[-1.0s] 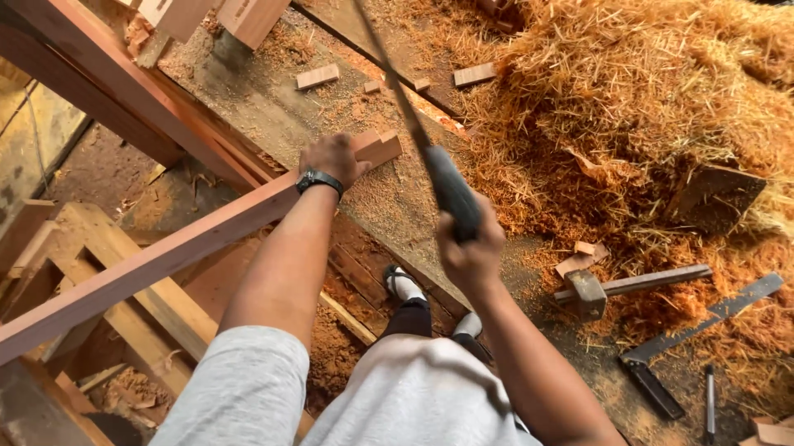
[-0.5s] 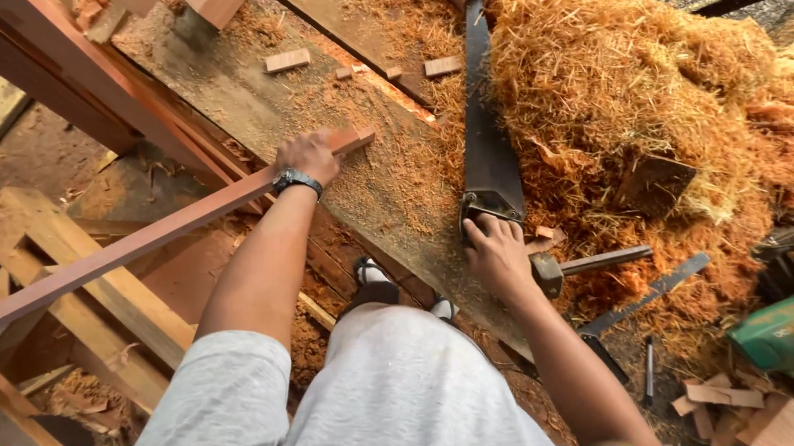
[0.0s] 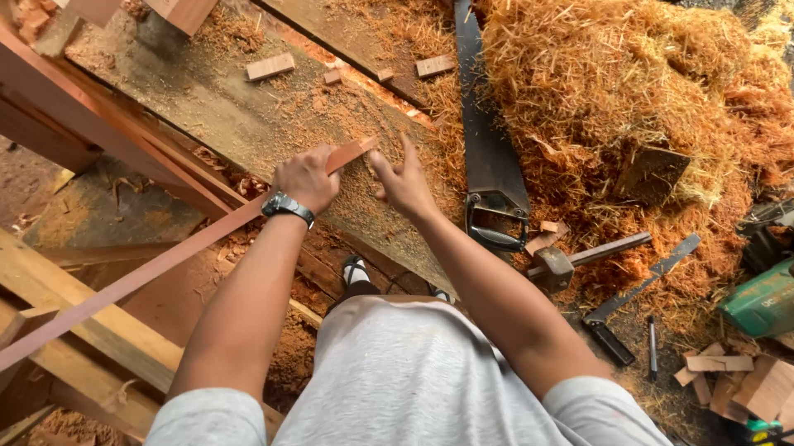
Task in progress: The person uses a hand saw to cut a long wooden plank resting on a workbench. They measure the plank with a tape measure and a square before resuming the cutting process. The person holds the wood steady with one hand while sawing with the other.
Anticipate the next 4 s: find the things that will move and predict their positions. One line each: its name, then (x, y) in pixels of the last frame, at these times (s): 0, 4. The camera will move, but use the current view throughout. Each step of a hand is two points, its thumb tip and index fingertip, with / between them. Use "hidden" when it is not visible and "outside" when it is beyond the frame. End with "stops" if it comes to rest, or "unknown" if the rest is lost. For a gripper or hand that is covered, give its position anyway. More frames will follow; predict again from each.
long pinkish wooden plank: (184, 250) (205, 274)
left hand: (337, 171)/(334, 158) (288, 223)/(300, 221)
right hand: (371, 154)/(401, 133) (431, 211)/(431, 216)

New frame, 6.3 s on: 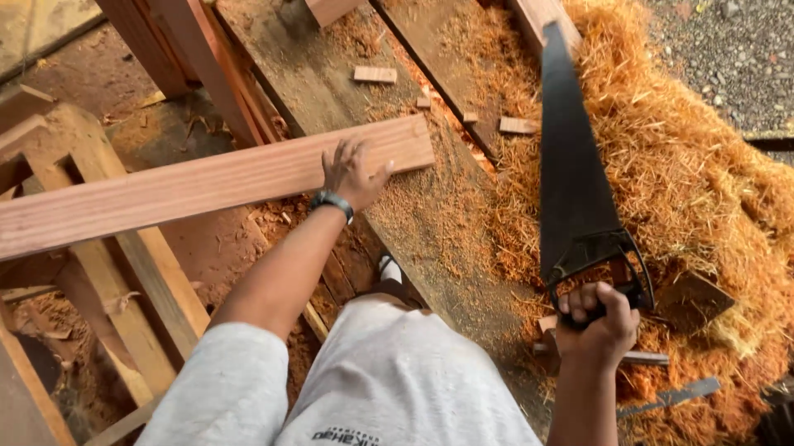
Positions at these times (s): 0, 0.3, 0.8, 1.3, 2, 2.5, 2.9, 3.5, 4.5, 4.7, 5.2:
hand saw with dark blade: (577, 192) (551, 178) (534, 151) (456, 173) (466, 220) (450, 222) (444, 224) (446, 231) (443, 229) (437, 205) (437, 206)
long pinkish wooden plank: (205, 183) (227, 180) (227, 180) (227, 189) (234, 193) (238, 193) (239, 193) (244, 193) (265, 189) stops
small wooden offcut block: (423, 103) (423, 103) (511, 104) stops
left hand: (390, 165)/(370, 143) (415, 102)/(400, 88) (495, 99)/(493, 69) (387, 126)/(378, 135) (390, 142)/(365, 116) (407, 148)/(411, 129) (413, 148)/(414, 136) (408, 149)/(413, 136) (405, 152)/(410, 138) (404, 149)/(412, 134) (396, 154)/(411, 135)
right hand: (597, 287)/(608, 306) (560, 277)/(562, 270) (528, 239)/(514, 259) (488, 262)/(469, 270) (503, 328)/(488, 322) (468, 312)/(482, 290) (463, 317)/(479, 293) (471, 326)/(481, 307) (465, 322)/(475, 304) (457, 284)/(467, 269) (455, 287)/(464, 274)

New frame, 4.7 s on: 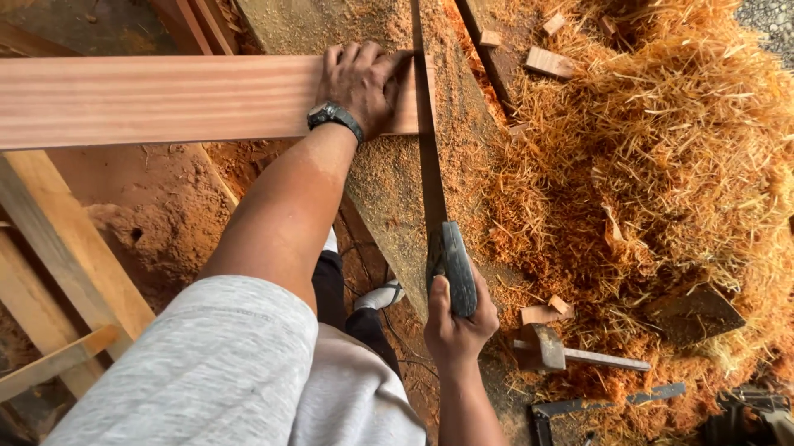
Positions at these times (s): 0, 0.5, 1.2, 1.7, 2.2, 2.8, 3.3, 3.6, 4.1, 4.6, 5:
hand saw with dark blade: (431, 167) (430, 169) (428, 178) (434, 171) (438, 176) (440, 178) (452, 184) (448, 194) (444, 197) (432, 184) (429, 140)
long pinkish wooden plank: (186, 99) (194, 97) (186, 99) (124, 88) (87, 85) (190, 78) (182, 82) (177, 85) (169, 89) (129, 91) (128, 101)
right hand: (442, 282)/(457, 261) (440, 288)/(452, 267) (445, 300)/(449, 288) (450, 289)/(468, 269) (449, 289)/(467, 266) (462, 279)/(473, 265) (467, 268)/(487, 246) (465, 269)/(487, 250) (461, 330)/(481, 306) (441, 308)/(462, 284) (441, 267)/(454, 252)

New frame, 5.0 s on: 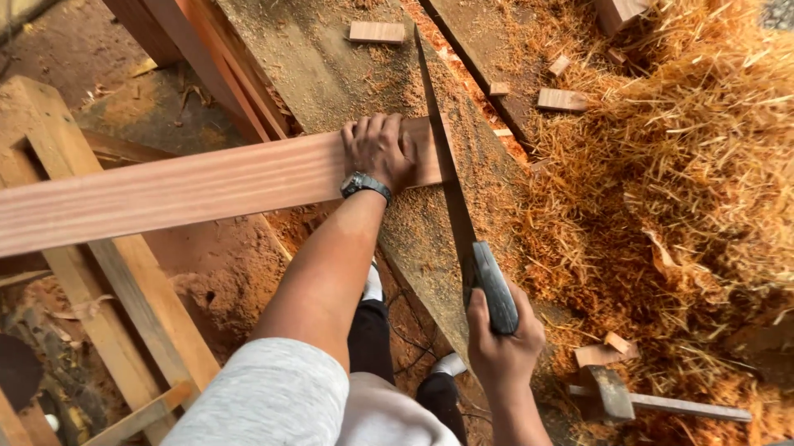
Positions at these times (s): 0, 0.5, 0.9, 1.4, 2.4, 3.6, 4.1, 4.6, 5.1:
hand saw with dark blade: (452, 186) (454, 196) (471, 253) (472, 257) (458, 205) (462, 213) (451, 185) (446, 164) (448, 183)
long pinkish wooden plank: (205, 187) (220, 184) (238, 182) (251, 180) (242, 179) (224, 182) (224, 187) (222, 186) (217, 188)
right hand: (477, 305)/(491, 289) (480, 305)/(496, 286) (501, 373)/(521, 351) (500, 382)/(518, 359) (483, 323)/(500, 305) (487, 333)/(501, 319) (477, 295)/(488, 282) (465, 270)/(476, 256) (470, 296)/(481, 285)

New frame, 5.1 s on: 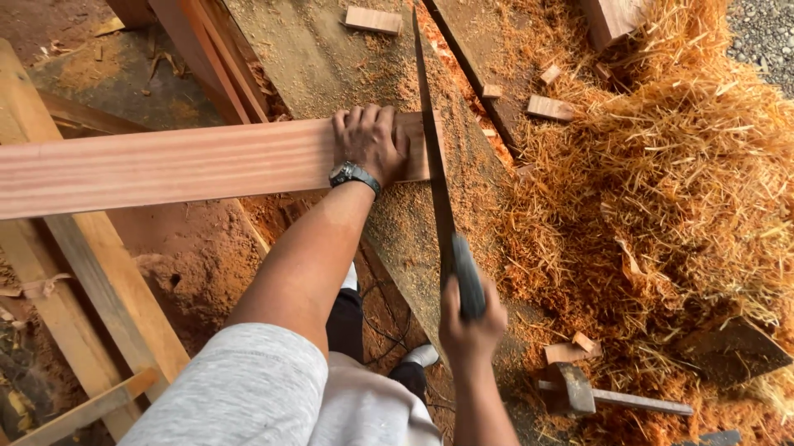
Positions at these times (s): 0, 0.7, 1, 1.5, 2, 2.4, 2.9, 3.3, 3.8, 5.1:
hand saw with dark blade: (438, 176) (436, 157) (449, 255) (448, 232) (440, 177) (439, 183) (445, 237) (445, 229) (442, 181) (449, 224)
long pinkish wooden plank: (196, 164) (193, 166) (202, 161) (212, 162) (207, 158) (209, 162) (201, 161) (205, 163) (207, 162) (201, 161)
right hand: (453, 288)/(463, 278) (446, 263)/(455, 251) (469, 381)/(487, 356) (465, 347)/(479, 330) (456, 288)/(469, 277) (453, 284)/(461, 274) (463, 351)/(479, 334) (462, 349)/(477, 332) (455, 286)/(463, 279) (463, 334)/(478, 319)

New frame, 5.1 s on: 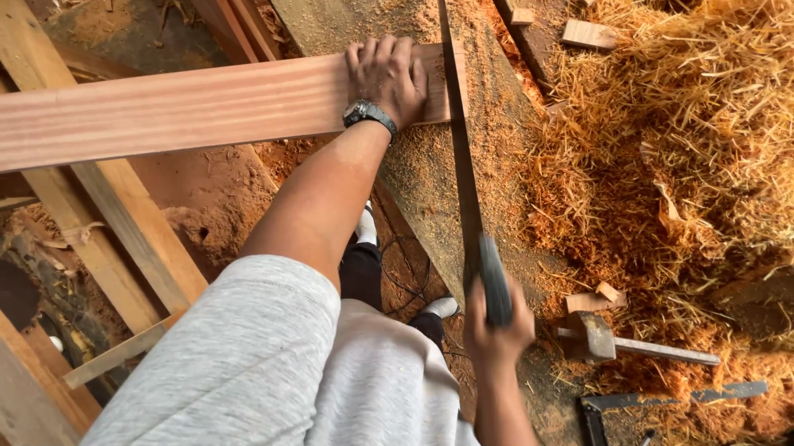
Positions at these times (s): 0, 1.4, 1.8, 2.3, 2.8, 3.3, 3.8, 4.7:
hand saw with dark blade: (465, 171) (467, 208) (463, 145) (456, 105) (455, 114) (461, 180) (466, 214) (457, 99)
right hand: (478, 285)/(493, 271) (480, 328)/(497, 309) (477, 262)/(488, 252) (469, 206)/(476, 203) (470, 219)/(476, 214) (477, 296)/(491, 282) (482, 337)/(497, 322) (462, 201)/(475, 184)

